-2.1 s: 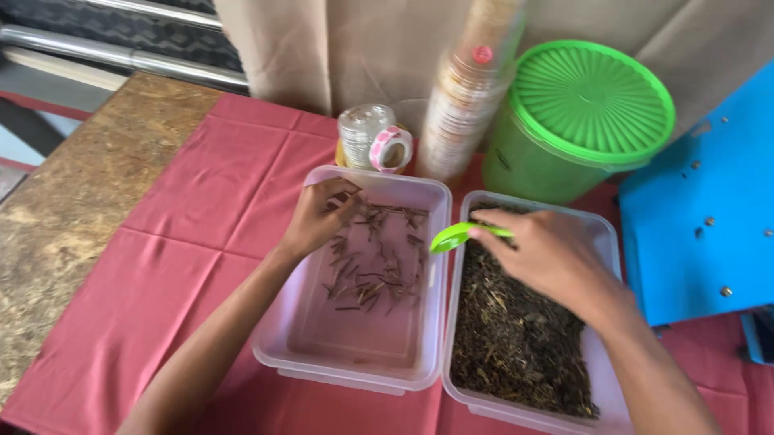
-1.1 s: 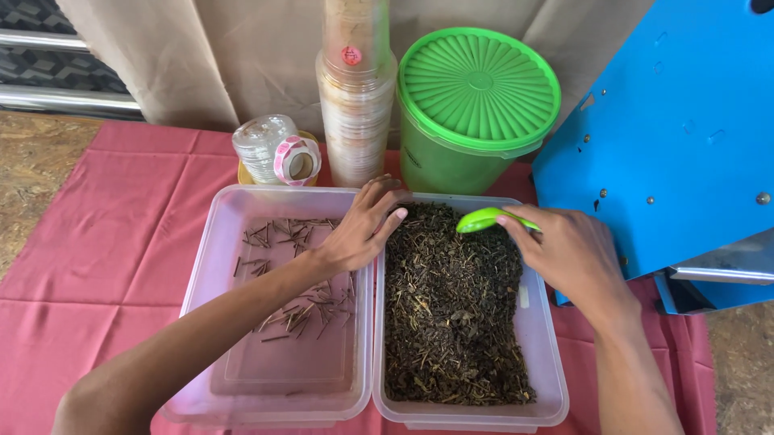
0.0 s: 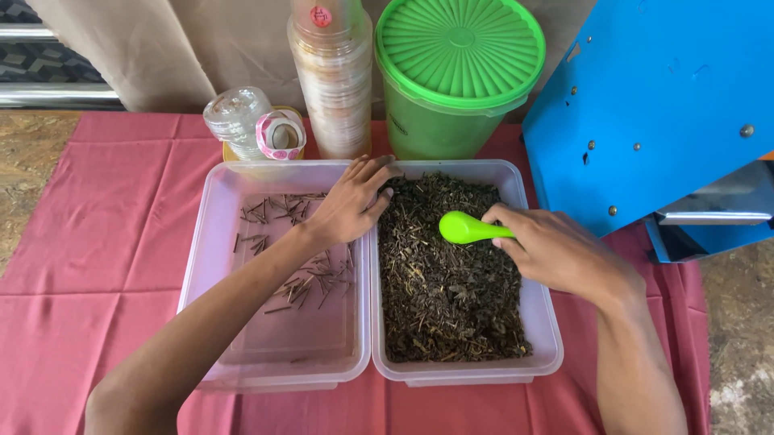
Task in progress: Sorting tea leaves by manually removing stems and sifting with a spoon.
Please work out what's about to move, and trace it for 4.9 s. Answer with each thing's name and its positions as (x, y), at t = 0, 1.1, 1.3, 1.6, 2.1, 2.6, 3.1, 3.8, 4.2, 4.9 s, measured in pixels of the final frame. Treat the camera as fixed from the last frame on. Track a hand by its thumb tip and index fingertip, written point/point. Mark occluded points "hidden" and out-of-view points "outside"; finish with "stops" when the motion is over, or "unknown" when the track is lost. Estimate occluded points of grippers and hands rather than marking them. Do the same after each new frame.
green plastic spoon: (472, 228) (447, 302) (445, 296) (454, 260) (481, 230) (408, 328) (431, 248) (501, 215) (518, 260) (520, 305)
right hand: (502, 245)/(480, 219) (452, 312)/(464, 310) (453, 304)/(463, 300) (461, 263)/(473, 263) (484, 234)/(503, 243) (417, 337)/(439, 334) (443, 256)/(450, 251) (516, 231)/(512, 214) (540, 260)/(527, 250) (523, 326)/(558, 313)

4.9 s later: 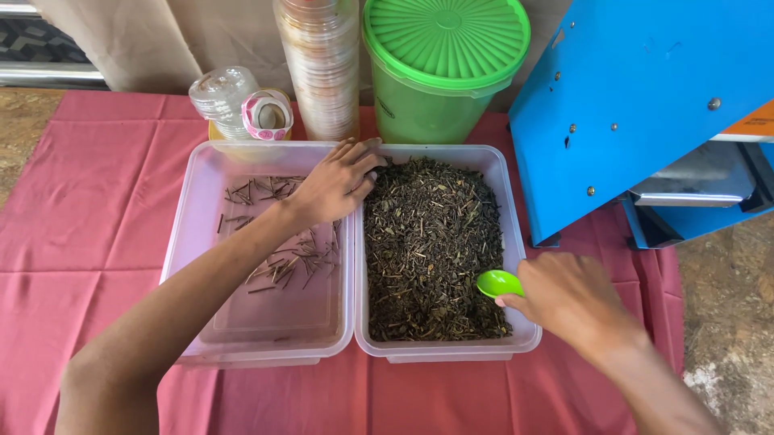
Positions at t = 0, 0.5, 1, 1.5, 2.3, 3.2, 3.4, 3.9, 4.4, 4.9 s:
green plastic spoon: (503, 285) (485, 270) (468, 262) (466, 262) (463, 279) (454, 268) (452, 266) (454, 264) stops
right hand: (505, 306)/(540, 293) (485, 284)/(504, 282) (461, 272)/(474, 264) (473, 272)/(480, 284) (466, 281)/(482, 299) (450, 263)/(451, 265) (448, 273)/(452, 274) (452, 269)/(453, 272) (456, 266)/(455, 269) (461, 268)/(456, 271)

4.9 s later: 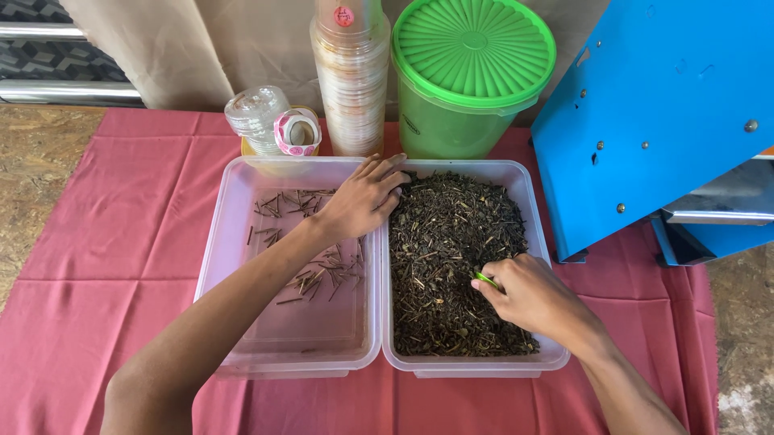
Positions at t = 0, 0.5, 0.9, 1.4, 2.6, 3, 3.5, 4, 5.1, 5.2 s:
green plastic spoon: (485, 279) (508, 256) (475, 204) (500, 194) (526, 219) (510, 218) (508, 207) (506, 197) (502, 192) (523, 177)
left hand: (401, 193)/(404, 186) (401, 191)/(404, 185) (398, 193)/(408, 182) (399, 191)/(406, 183) (402, 190)/(403, 183) (401, 190)/(401, 182) (402, 190)/(404, 183) (435, 205)/(445, 194) (432, 212)/(437, 208) (431, 212)/(434, 205)
right hand: (487, 284)/(482, 287) (510, 266)/(505, 259) (515, 231)/(509, 218) (536, 196)/(534, 195) (536, 211)/(547, 180) (524, 226)/(533, 206) (516, 199)/(510, 173) (512, 218)/(511, 204) (515, 213)/(505, 204) (519, 199)/(505, 184)

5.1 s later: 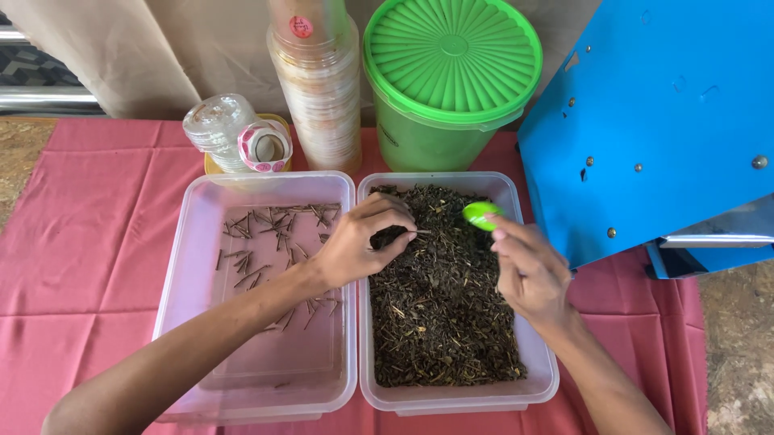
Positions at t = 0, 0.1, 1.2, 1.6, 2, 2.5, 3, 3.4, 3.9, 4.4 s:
green plastic spoon: (486, 217) (508, 202) (483, 203) (467, 215) (510, 211) (488, 244) (494, 239) (501, 241) (495, 244) (503, 228)
left hand: (412, 236)/(417, 232) (410, 236)/(414, 229) (408, 237)/(407, 241) (404, 238)/(410, 244) (394, 241)/(396, 249) (398, 246)/(412, 246) (404, 238)/(417, 231) (404, 238)/(420, 237) (409, 240)/(420, 236) (412, 245)/(417, 245)
right hand: (500, 240)/(489, 233) (505, 224)/(488, 210) (486, 217)/(477, 210) (488, 238)/(471, 234) (523, 242)/(510, 230) (481, 239)/(469, 223) (510, 253)/(499, 234) (506, 243)/(498, 219) (490, 236)/(473, 218) (489, 228)/(502, 187)

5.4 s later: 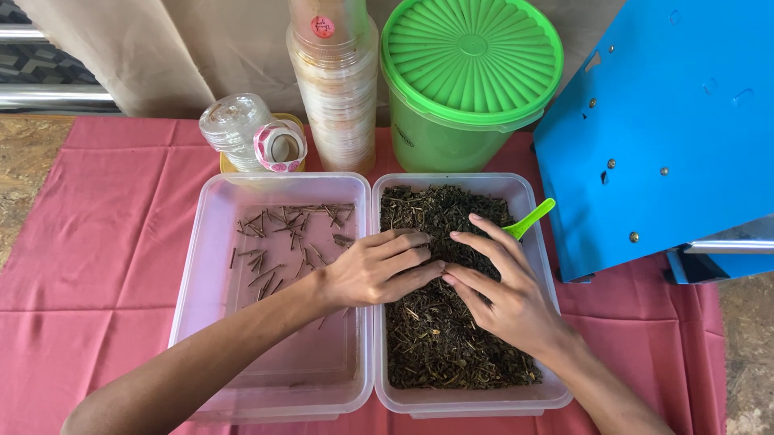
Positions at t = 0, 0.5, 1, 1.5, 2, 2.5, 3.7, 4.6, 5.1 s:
left hand: (435, 271)/(438, 270) (439, 275)/(441, 271) (437, 279)/(434, 276) (437, 283)/(438, 278) (435, 284)/(437, 282) (434, 281)/(443, 286) (435, 288)/(451, 281) (436, 289)/(447, 283) (431, 284)/(435, 283)
right hand: (449, 276)/(443, 272) (459, 280)/(449, 279) (457, 281)/(458, 284) (454, 287)/(447, 281) (462, 280)/(448, 280) (456, 283)/(449, 286) (455, 287)/(449, 290) stops

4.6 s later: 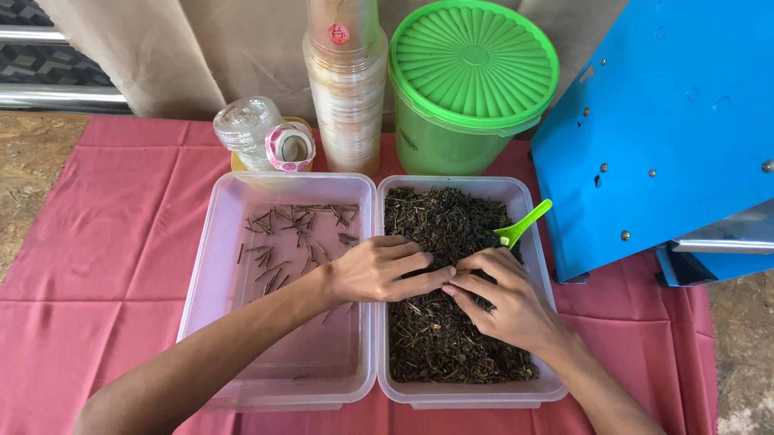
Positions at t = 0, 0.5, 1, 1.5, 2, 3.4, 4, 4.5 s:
green plastic spoon: (520, 226) (520, 226) (520, 226) (520, 226) (516, 226) (499, 247) (491, 247) (517, 231)
left hand: (437, 283)/(449, 277) (433, 278)/(436, 278) (435, 271)/(439, 271) (435, 269)/(445, 265) (433, 269)/(441, 269) (432, 268)/(443, 266) stops
right hand: (453, 287)/(448, 287) (454, 286)/(446, 286) (464, 275)/(454, 273) (523, 237)/(616, 210) (520, 227)/(521, 199) (490, 244)/(493, 230) (512, 248)/(509, 240) (527, 240)/(513, 235)

